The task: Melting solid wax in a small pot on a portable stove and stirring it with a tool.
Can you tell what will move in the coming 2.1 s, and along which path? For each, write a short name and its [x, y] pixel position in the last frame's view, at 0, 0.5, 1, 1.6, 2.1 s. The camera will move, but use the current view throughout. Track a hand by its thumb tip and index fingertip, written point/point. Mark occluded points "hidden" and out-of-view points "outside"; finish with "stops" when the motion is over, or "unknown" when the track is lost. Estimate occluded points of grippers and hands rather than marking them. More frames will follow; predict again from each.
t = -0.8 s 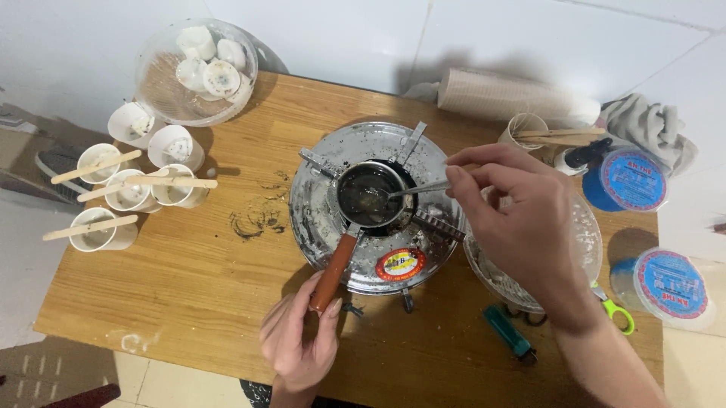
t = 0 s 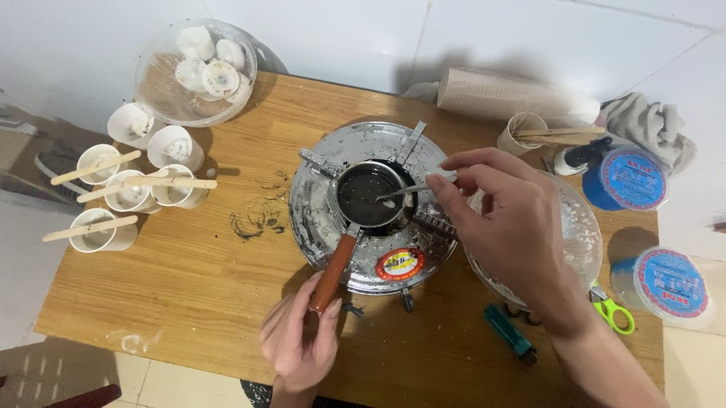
right hand: [434, 177]/[451, 201] [437, 176]/[449, 196] [435, 172]/[447, 193] [441, 166]/[444, 182] [422, 195]/[434, 193]

